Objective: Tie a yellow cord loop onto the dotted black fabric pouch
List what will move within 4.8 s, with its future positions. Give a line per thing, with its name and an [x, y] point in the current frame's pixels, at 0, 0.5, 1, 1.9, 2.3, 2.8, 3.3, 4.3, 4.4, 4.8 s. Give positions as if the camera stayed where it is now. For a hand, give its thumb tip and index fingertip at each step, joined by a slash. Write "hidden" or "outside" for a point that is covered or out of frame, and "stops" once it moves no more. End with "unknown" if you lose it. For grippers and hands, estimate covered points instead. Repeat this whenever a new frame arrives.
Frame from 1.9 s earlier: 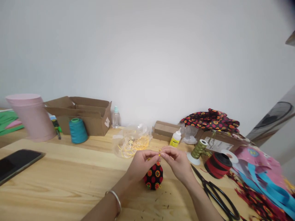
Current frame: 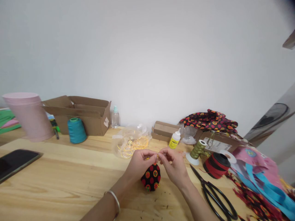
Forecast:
dotted black fabric pouch: [151, 178] [152, 177] [153, 178] [154, 178] [151, 176] [152, 174] [151, 172] [151, 174] [154, 178] [157, 184]
yellow cord loop: [157, 158] [156, 156] [157, 158] [158, 152] [159, 151] [160, 150] [159, 149] [157, 149] [157, 151] [157, 154]
left hand: [158, 155]/[161, 157] [158, 154]/[159, 161] [159, 159]/[163, 161] [157, 151]/[158, 153] [156, 154]/[159, 157] [156, 153]/[159, 154] [157, 149]/[159, 148] [158, 150]/[162, 152] [158, 151]/[163, 153] [158, 152]/[159, 154]

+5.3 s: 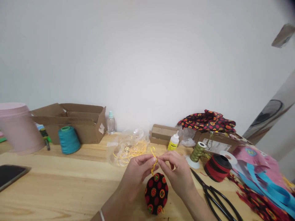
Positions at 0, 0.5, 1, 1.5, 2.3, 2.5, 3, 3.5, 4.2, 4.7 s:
dotted black fabric pouch: [156, 193] [156, 196] [156, 195] [156, 195] [160, 201] [159, 201] [158, 201] [156, 200] [158, 203] [160, 205]
yellow cord loop: [155, 161] [154, 161] [157, 163] [156, 164] [153, 166] [153, 166] [155, 167] [156, 166] [155, 167] [154, 169]
left hand: [156, 159]/[160, 160] [156, 159]/[160, 162] [157, 161]/[160, 167] [159, 162]/[161, 169] [154, 160]/[156, 168] [155, 160]/[156, 167] [157, 161]/[160, 169] [159, 164]/[158, 173] stops

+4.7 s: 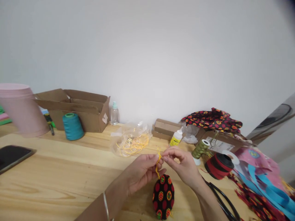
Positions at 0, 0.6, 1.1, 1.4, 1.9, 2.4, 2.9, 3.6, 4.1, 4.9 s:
dotted black fabric pouch: [163, 196] [162, 197] [160, 193] [160, 193] [162, 199] [164, 201] [162, 200] [158, 189] [155, 181] [158, 187]
yellow cord loop: [158, 161] [161, 162] [161, 158] [161, 159] [160, 161] [160, 162] [160, 162] [159, 154] [160, 152] [160, 156]
right hand: [164, 157]/[162, 158] [162, 162]/[163, 162] [163, 160]/[163, 162] [165, 162]/[164, 165] [162, 160]/[161, 163] [164, 160]/[162, 162] [164, 162]/[162, 165] [163, 157]/[162, 160] [166, 156]/[163, 158] [166, 160]/[162, 158]

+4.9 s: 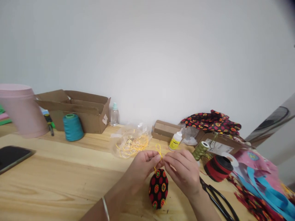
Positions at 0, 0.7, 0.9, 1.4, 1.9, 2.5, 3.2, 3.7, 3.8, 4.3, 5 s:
dotted black fabric pouch: [159, 189] [160, 198] [160, 196] [159, 193] [163, 199] [158, 189] [155, 182] [156, 185] stops
yellow cord loop: [160, 157] [160, 162] [160, 162] [160, 162] [160, 164] [160, 156] stops
left hand: [164, 155]/[165, 163] [162, 158]/[162, 167] [162, 158]/[161, 168] [162, 159]/[162, 168] [162, 160]/[164, 167] [162, 155]/[165, 162] [163, 157]/[163, 153] stops
right hand: [166, 162]/[162, 160] [165, 160]/[164, 162] [166, 161]/[163, 163] [166, 162]/[163, 162] [166, 162]/[164, 163] [165, 156]/[164, 160] [165, 155]/[163, 159] stops

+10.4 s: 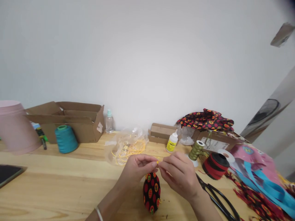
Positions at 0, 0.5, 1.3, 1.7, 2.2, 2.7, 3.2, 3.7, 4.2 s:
dotted black fabric pouch: [152, 192] [152, 192] [151, 192] [152, 193] [151, 192] [151, 191] [151, 191] [150, 193] [155, 201]
yellow cord loop: [158, 162] [158, 163] [159, 164] [160, 165] [159, 163] [157, 161] [157, 159] [159, 161] [155, 169]
left hand: [159, 163]/[158, 162] [159, 164]/[159, 162] [161, 165]/[161, 164] [160, 167]/[161, 166] [160, 164]/[160, 162] [158, 162]/[159, 161] [157, 161]/[159, 159] [159, 163]/[159, 161] [158, 168]/[160, 171]
right hand: [162, 167]/[159, 168] [163, 164]/[159, 165] [162, 164]/[161, 168] [163, 165]/[162, 171] [159, 162]/[160, 166] [161, 162]/[159, 165] [160, 160]/[159, 164] [160, 154]/[159, 163] [157, 158]/[160, 166]

